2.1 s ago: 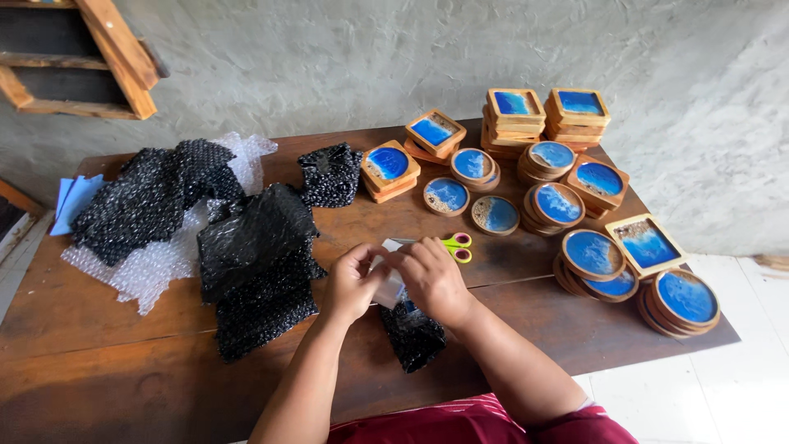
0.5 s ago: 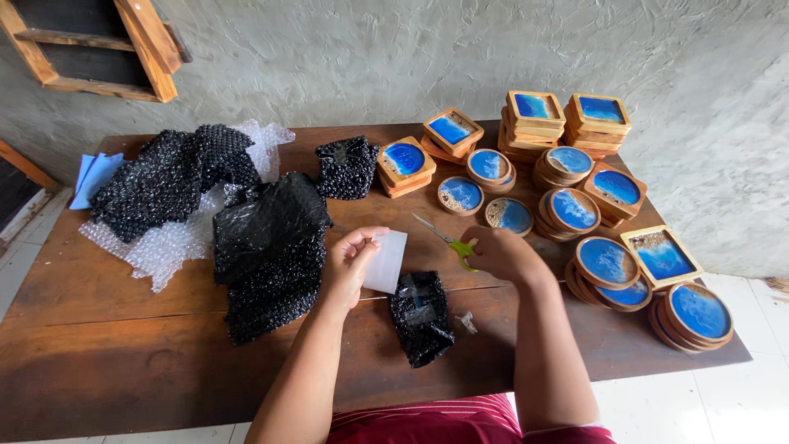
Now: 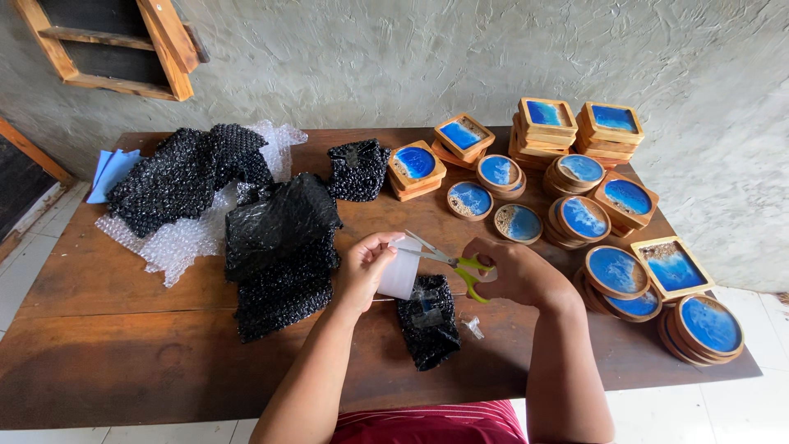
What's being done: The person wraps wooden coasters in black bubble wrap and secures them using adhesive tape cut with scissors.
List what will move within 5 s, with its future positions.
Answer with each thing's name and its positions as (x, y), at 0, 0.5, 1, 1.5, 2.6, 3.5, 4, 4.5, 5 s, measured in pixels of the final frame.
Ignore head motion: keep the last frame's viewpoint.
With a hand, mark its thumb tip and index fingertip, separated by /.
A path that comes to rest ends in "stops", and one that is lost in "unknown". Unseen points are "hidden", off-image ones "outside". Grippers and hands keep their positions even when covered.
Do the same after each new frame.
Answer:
roll of clear adhesive tape: (397, 268) (403, 272) (404, 273) (401, 272) (389, 264) (383, 235) stops
green-handled scissors: (454, 263) (454, 262) (457, 264) (454, 266) (467, 252) (464, 252) (459, 257) (452, 261) (465, 254)
cut strip of clear tape: hidden hidden hidden (413, 248) (432, 225) (440, 227) (435, 229) (425, 238) (415, 254)
left hand: (397, 251)/(402, 232) (404, 257)/(409, 236) (403, 260)/(410, 237) (399, 255)/(405, 235) (382, 250)/(392, 236) (395, 252)/(409, 226) (413, 248)/(410, 227) (418, 235)/(417, 236) (412, 253)/(409, 250)
right hand: (477, 290)/(470, 263) (477, 283)/(472, 260) (481, 279)/(475, 261) (477, 283)/(472, 265) (478, 278)/(468, 253) (473, 275)/(485, 262) (477, 278)/(477, 267) (470, 284)/(470, 268) (480, 276)/(487, 267)

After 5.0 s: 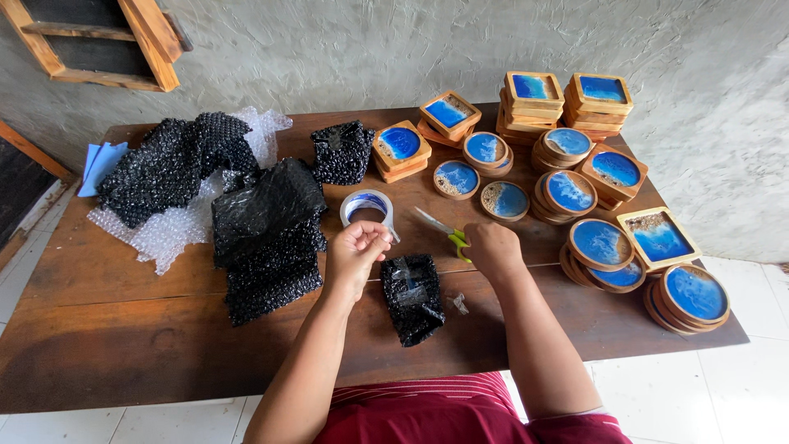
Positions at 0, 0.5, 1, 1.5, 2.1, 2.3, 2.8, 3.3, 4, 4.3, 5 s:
coaster wrapped in black bubble wrap: (412, 298) (412, 298) (414, 300) (411, 290) (411, 280) stops
cut strip of clear tape: (392, 233) (402, 258) (407, 273) (412, 287) (427, 306) (425, 296) hidden hidden hidden hidden hidden
left hand: (388, 233)/(386, 230) (401, 256)/(399, 254) (410, 290)/(404, 279) (410, 332)/(412, 318) (412, 297)/(408, 293) (412, 296)/(407, 295) (405, 293)/(406, 275) stops
right hand: (464, 255)/(470, 245) (437, 251)/(440, 250) (431, 262)/(430, 257) (428, 293)/(420, 271) (440, 305)/(431, 302) (440, 291)/(423, 284) (431, 276)/(421, 275) (412, 260)/(413, 260) (408, 278)/(411, 277) (411, 282)/(411, 279) (414, 270)/(412, 267)

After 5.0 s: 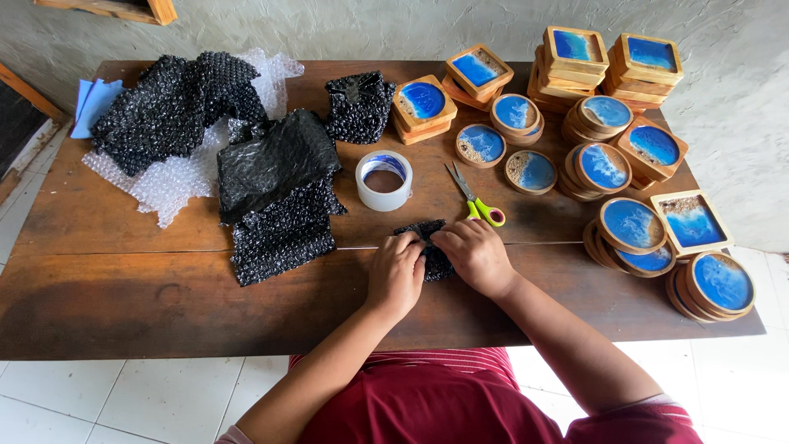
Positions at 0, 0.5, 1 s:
right hand: (438, 239)/(436, 236) (435, 256)/(434, 250) (436, 291)/(434, 258)

